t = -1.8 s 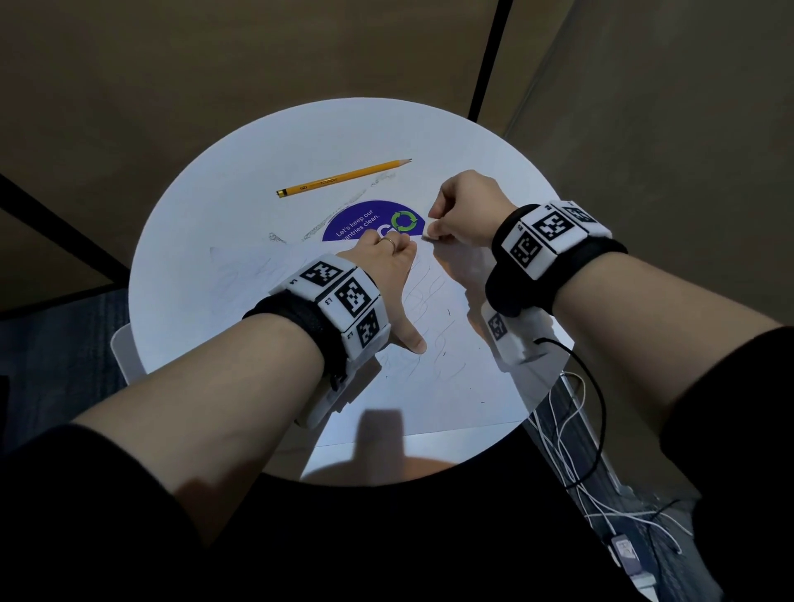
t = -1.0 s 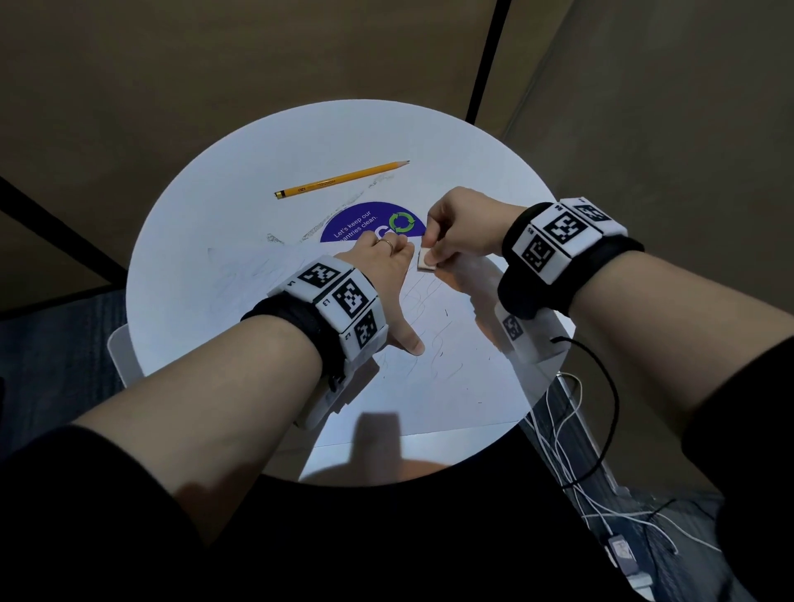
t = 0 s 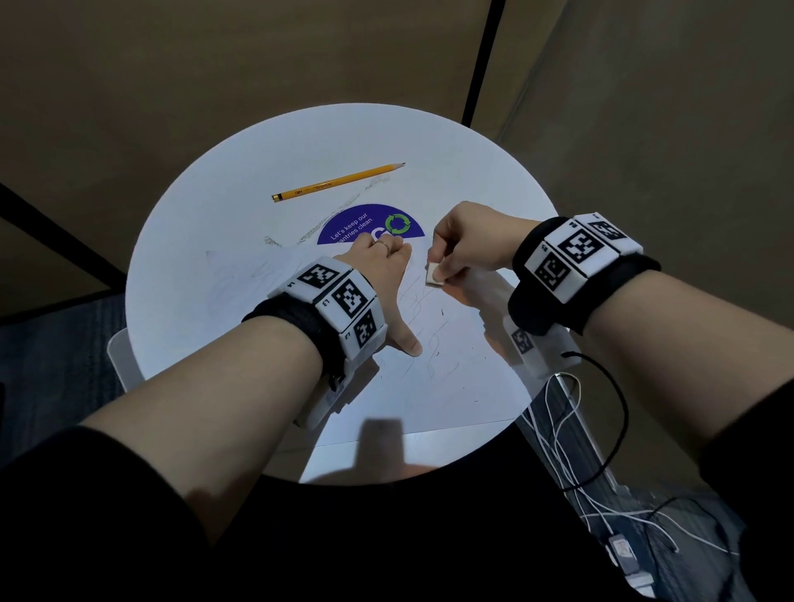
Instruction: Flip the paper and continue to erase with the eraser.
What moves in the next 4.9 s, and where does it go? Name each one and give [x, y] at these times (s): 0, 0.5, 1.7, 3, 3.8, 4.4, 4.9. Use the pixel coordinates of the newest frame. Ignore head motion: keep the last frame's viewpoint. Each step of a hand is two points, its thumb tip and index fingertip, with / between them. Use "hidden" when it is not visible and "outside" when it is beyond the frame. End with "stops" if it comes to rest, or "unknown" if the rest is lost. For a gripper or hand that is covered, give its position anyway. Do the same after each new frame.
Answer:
small white eraser: [434, 274] [435, 264] [434, 284] [422, 298] [426, 296] [417, 319] [422, 286]
left hand: [418, 347]/[404, 241] [418, 347]/[415, 245] [420, 350]/[415, 245] [420, 351]/[415, 250] [420, 351]/[413, 245] [419, 352]/[415, 255] [420, 354]/[414, 254]
right hand: [435, 273]/[434, 268] [436, 261]/[436, 257] [433, 285]/[433, 274] [420, 303]/[421, 292] [424, 298]/[424, 289] [419, 322]/[419, 309] [422, 290]/[423, 280]

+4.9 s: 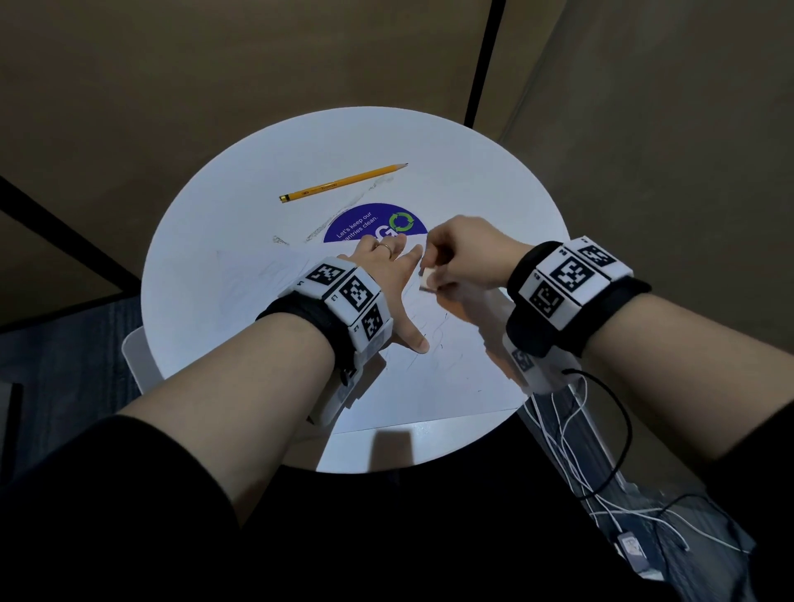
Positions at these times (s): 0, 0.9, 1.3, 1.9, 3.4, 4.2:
small white eraser: [427, 281] [428, 319] [441, 310] [440, 330] [436, 330] [435, 357]
left hand: [425, 346]/[419, 250] [424, 345]/[418, 242] [424, 346]/[417, 242] [424, 345]/[416, 242] [421, 379]/[429, 269] [422, 382]/[428, 269]
right hand: [427, 285]/[427, 274] [427, 325]/[430, 310] [438, 316]/[442, 302] [441, 334]/[439, 321] [435, 335]/[438, 326] [433, 363]/[437, 349]

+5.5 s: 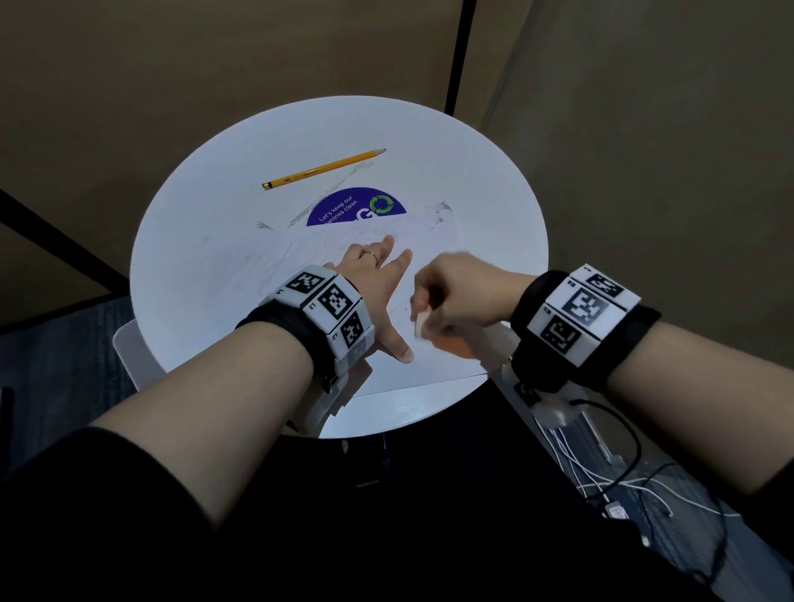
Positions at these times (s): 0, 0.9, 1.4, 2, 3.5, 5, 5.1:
small white eraser: [422, 325] [440, 324] [451, 302] [446, 310] [443, 334] [386, 219] [385, 220]
left hand: [404, 357]/[407, 248] [428, 365]/[424, 254] [429, 365]/[431, 255] [431, 366]/[431, 254] [418, 356]/[415, 248] [381, 326]/[373, 219] [381, 327]/[372, 220]
right hand: [420, 331]/[419, 317] [437, 329]/[438, 318] [444, 310]/[447, 297] [442, 316]/[444, 302] [443, 340]/[435, 329] [386, 213]/[387, 208] [385, 217]/[386, 211]

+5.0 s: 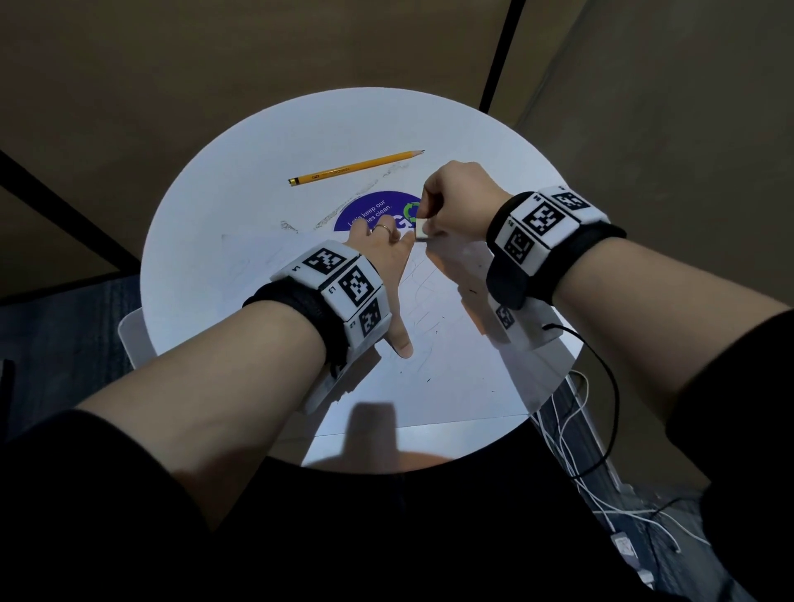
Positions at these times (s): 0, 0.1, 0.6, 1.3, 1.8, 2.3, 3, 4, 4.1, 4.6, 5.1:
small white eraser: [422, 228] [421, 230] [422, 238] [415, 238] [412, 229] [411, 244] [416, 257] [419, 252] [419, 260] [415, 254] [416, 263]
left hand: [409, 348]/[407, 227] [409, 349]/[406, 227] [409, 347]/[405, 225] [409, 352]/[398, 229] [410, 351]/[390, 227] [409, 351]/[390, 231] [409, 352]/[399, 231] [410, 351]/[399, 229] [410, 351]/[399, 229] [411, 355]/[400, 231] [414, 357]/[404, 239]
right hand: [423, 223]/[424, 216] [422, 227]/[423, 220] [424, 235]/[422, 228] [417, 225]/[420, 224] [414, 214]/[416, 213] [414, 233]/[412, 228] [424, 249]/[424, 249] [422, 248]/[418, 240] [422, 257]/[417, 246] [413, 253]/[422, 246] [415, 260]/[413, 252]

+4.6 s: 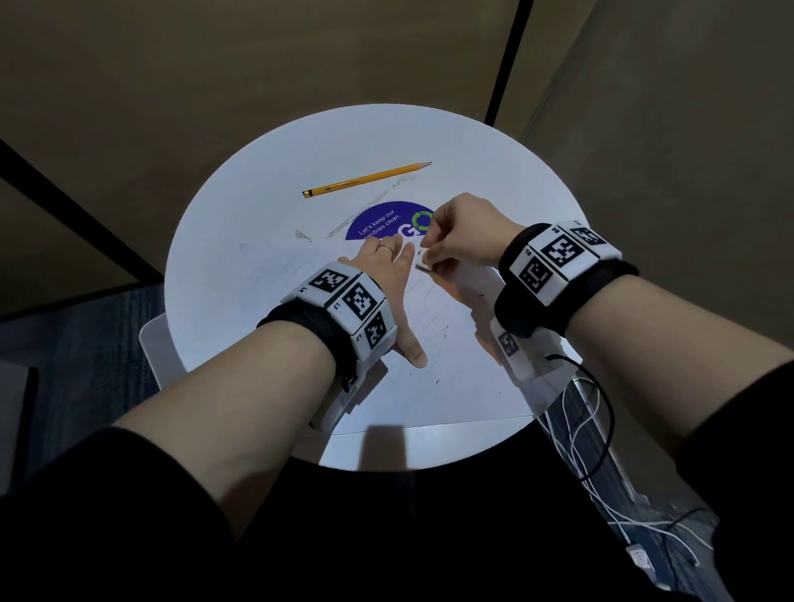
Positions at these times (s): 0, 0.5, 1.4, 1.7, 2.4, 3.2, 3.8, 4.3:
small white eraser: [423, 261] [424, 269] [424, 259] [426, 264] [431, 282] [431, 300] [429, 279] [430, 302]
left hand: [420, 358]/[409, 239] [423, 359]/[413, 247] [421, 358]/[412, 242] [421, 357]/[413, 241] [422, 358]/[413, 239] [422, 370]/[426, 252] stops
right hand: [422, 260]/[430, 253] [423, 266]/[422, 259] [425, 253]/[424, 249] [427, 262]/[427, 259] [430, 279]/[430, 275] [431, 296]/[432, 293] [430, 273]/[430, 271] [431, 297]/[430, 294]

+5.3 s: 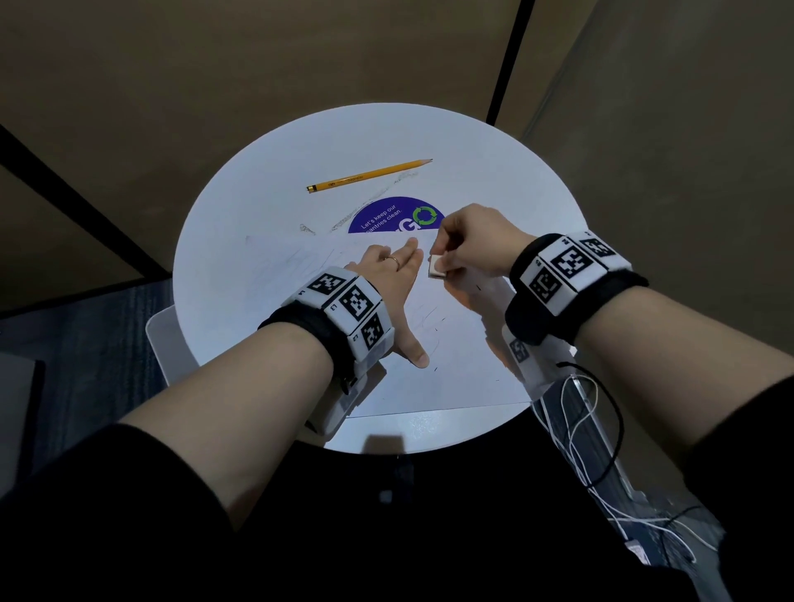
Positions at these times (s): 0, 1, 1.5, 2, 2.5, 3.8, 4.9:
small white eraser: [437, 267] [432, 299] [428, 303] [428, 289] [422, 310] [430, 312] [422, 327]
right hand: [437, 265]/[434, 259] [429, 301]/[435, 290] [428, 299]/[429, 291] [427, 284]/[423, 272] [422, 312]/[429, 302] [429, 310]/[430, 301] [422, 324]/[420, 315]

